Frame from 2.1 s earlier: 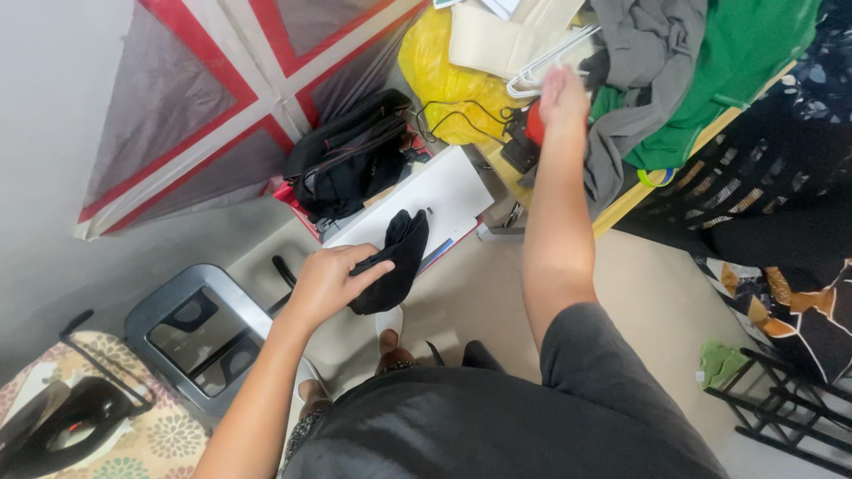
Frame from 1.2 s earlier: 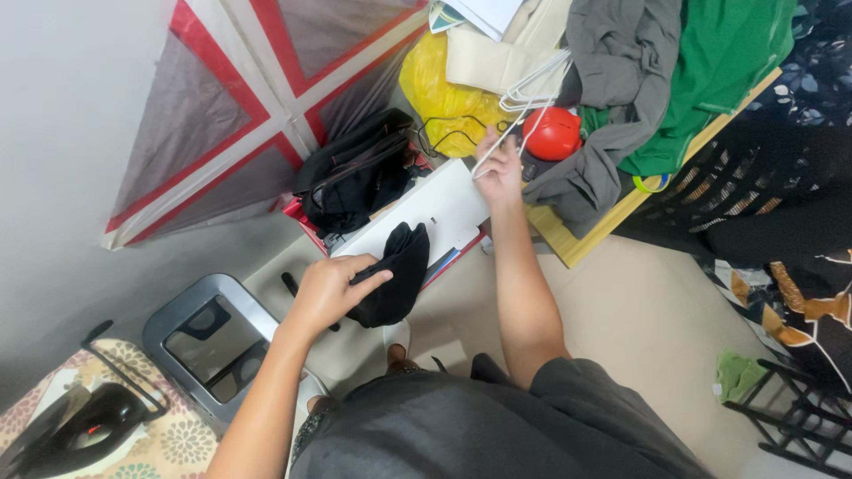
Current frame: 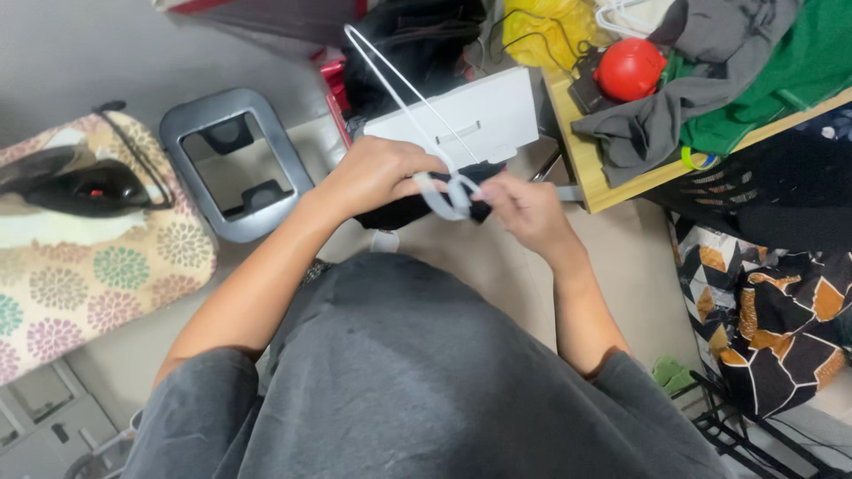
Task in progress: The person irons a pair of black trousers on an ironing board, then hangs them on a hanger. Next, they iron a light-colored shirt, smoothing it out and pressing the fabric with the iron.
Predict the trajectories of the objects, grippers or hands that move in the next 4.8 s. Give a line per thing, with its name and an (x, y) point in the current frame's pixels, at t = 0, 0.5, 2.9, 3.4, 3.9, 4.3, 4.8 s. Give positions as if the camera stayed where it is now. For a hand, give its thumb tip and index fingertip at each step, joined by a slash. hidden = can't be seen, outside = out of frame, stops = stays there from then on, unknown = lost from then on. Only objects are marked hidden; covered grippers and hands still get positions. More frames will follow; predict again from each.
black trousers: (406, 209) (399, 253) (443, 141) (468, 95) (441, 147) (440, 114) (423, 76)
white hanger: (406, 113) (425, 144) (457, 35) (413, 26) outside outside outside
left hand: (439, 190)/(440, 172) (446, 236)/(459, 215) unknown
right hand: (490, 191)/(482, 197) (433, 238)/(450, 196) (524, 149)/(516, 127) (594, 33)/(569, 20) (562, 132)/(555, 105) (638, 66)/(616, 79) (692, 13)/(661, 33)

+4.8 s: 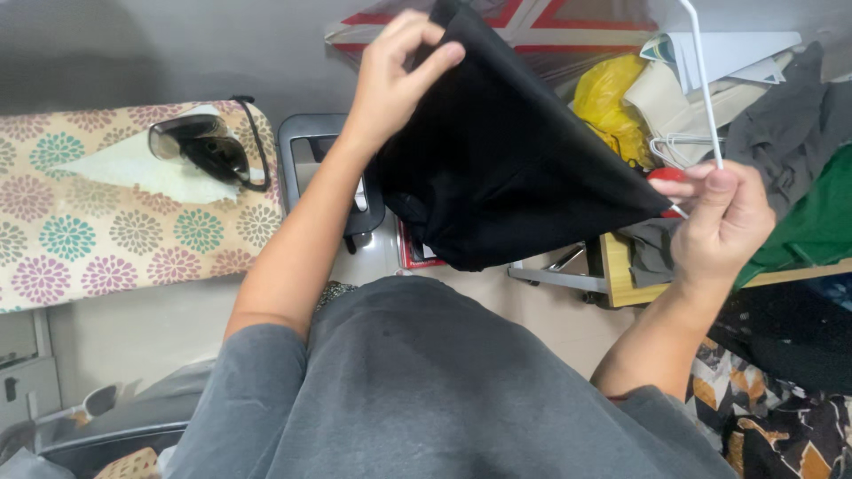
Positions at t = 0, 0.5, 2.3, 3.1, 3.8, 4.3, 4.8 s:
black trousers: (499, 153) (511, 148) (523, 96) (104, 25) outside outside outside
white hanger: (698, 53) (735, 99) (734, 103) outside hidden hidden hidden
left hand: (457, 56)/(442, 49) (450, 18)/(425, 23) outside outside outside outside outside
right hand: (723, 175)/(693, 182) (739, 168)/(710, 171) (796, 63)/(772, 61) outside outside unknown

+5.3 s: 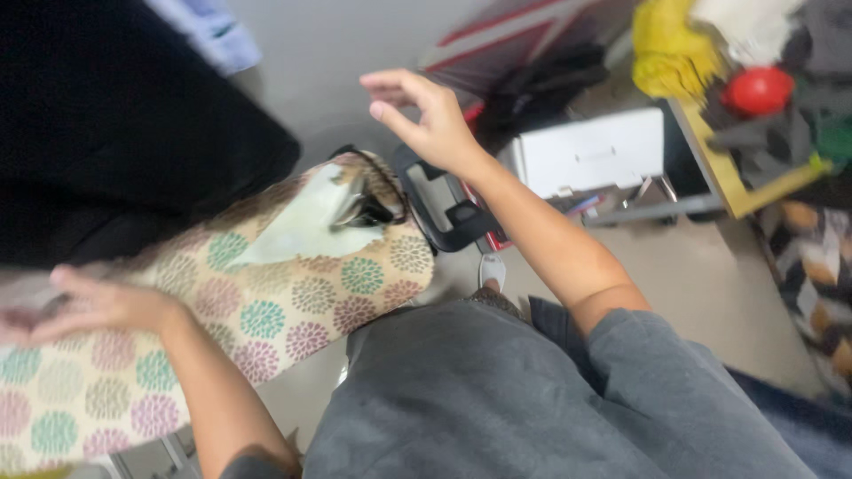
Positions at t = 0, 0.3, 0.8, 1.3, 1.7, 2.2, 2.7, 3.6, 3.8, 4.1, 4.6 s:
dark gray garment: (792, 113) (792, 113) (792, 113) (792, 113) (776, 142) (735, 150) (693, 197) (656, 236) (566, 226) stops
left hand: (62, 269)/outside (324, 230)/(318, 227) (688, 196)/(705, 190) (693, 183)/(702, 170) (683, 181)/(688, 161) (716, 135)/(700, 153) (648, 231)/(658, 224) (666, 182)/(661, 141) (654, 168)/(656, 146) (673, 135)/(683, 125) (673, 134)/(681, 126)
right hand: (382, 108)/(375, 80) (574, 134)/(570, 122) (721, 182)/(733, 166) (732, 147)/(778, 164) (824, 127)/(809, 138) (696, 212)/(683, 205) (752, 203)/(729, 191) (733, 168)/(775, 153) (735, 149)/(754, 134) (729, 156)/(743, 139) (736, 153)/(775, 126)

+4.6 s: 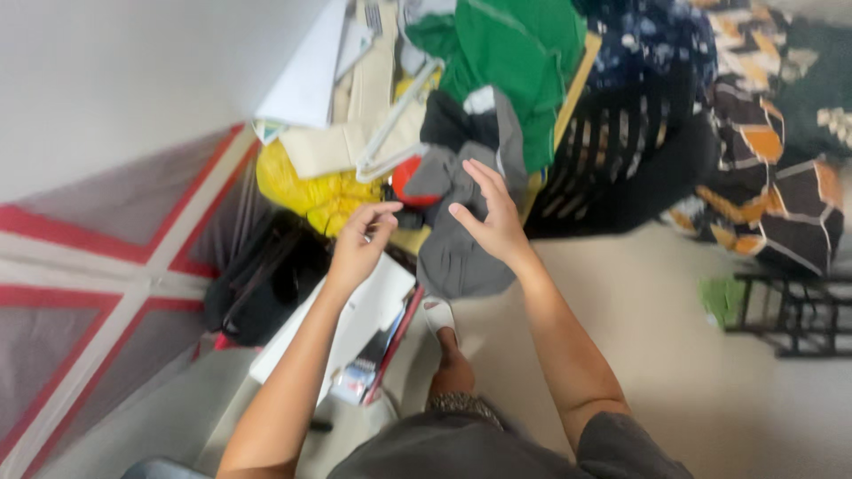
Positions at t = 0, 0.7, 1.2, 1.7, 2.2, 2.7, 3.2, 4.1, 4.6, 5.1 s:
light gray shirt: (419, 27) (378, 68) (376, 57) (360, 138) (275, 199) (253, 336) (182, 473) outside outside outside
left hand: (393, 221)/(397, 207) (351, 150)/(335, 122) (352, 140)/(339, 114) (367, 140)/(364, 119) (239, 188)/(266, 156) (201, 325)/(219, 283) (133, 475)/(153, 430) outside outside outside
right hand: (453, 208)/(466, 163) (382, 87)/(383, 65) (412, 66)/(414, 65) (396, 194)/(395, 144) (431, 208)/(446, 143) (371, 283)/(340, 238) (226, 400)/(222, 387) outside outside outside

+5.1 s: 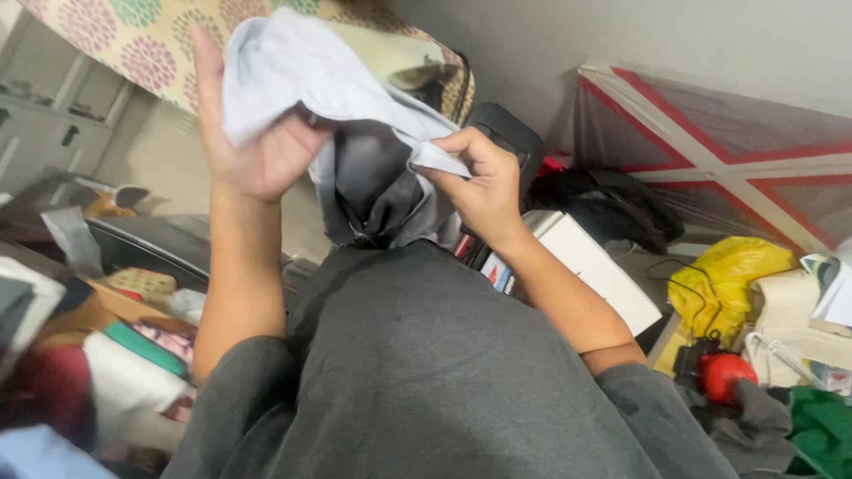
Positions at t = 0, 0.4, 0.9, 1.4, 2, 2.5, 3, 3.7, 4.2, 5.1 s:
light gray shirt: (346, 120) (349, 102) (330, 91) (326, 85) (335, 93) (334, 98) (335, 101) (289, 32) (316, 59) (316, 28)
left hand: (225, 43)/(303, 40) (354, 99)/(361, 96) (334, 95)/(349, 105) (352, 103)/(365, 110) (350, 107)/(345, 108) (357, 105)/(348, 104) (362, 120)/(356, 122) outside unknown
right hand: (416, 168)/(427, 149) (374, 114)/(385, 99) (372, 121)/(368, 99) (383, 117)/(380, 98) (375, 123)/(377, 108) (379, 133)/(384, 113) (379, 140)/(383, 137) (334, 172)/(347, 125) (378, 73)/(378, 61) (304, 89)/(304, 100)

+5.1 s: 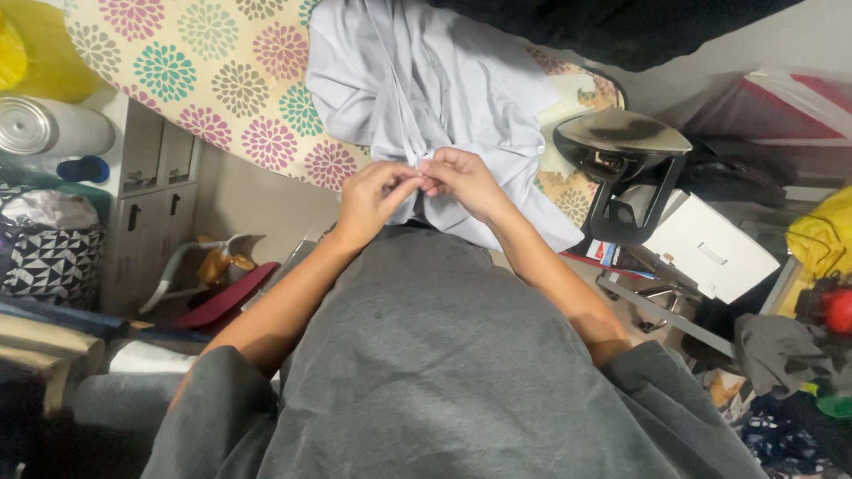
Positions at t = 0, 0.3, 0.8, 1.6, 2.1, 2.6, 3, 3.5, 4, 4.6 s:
light gray shirt: (433, 106) (439, 103) (444, 101) (446, 101) (449, 98) (450, 96) (449, 93) (447, 126) (430, 112) (400, 131)
left hand: (416, 178)/(408, 165) (440, 164)/(434, 160) (444, 160)/(451, 165) (449, 161)/(454, 163) (451, 163)/(447, 164) (456, 165)/(445, 161) (449, 154)/(439, 152) (305, 85)/(323, 79) (323, 103)/(298, 73) (460, 169)/(490, 102)
right hand: (426, 164)/(426, 172) (451, 168)/(456, 167) (464, 162)/(471, 161) (467, 157)/(478, 160) (469, 163)/(485, 164) (465, 158)/(477, 164) (463, 160)/(475, 168) (603, 147)/(582, 136) (511, 173)/(519, 150) (495, 181)/(488, 161)

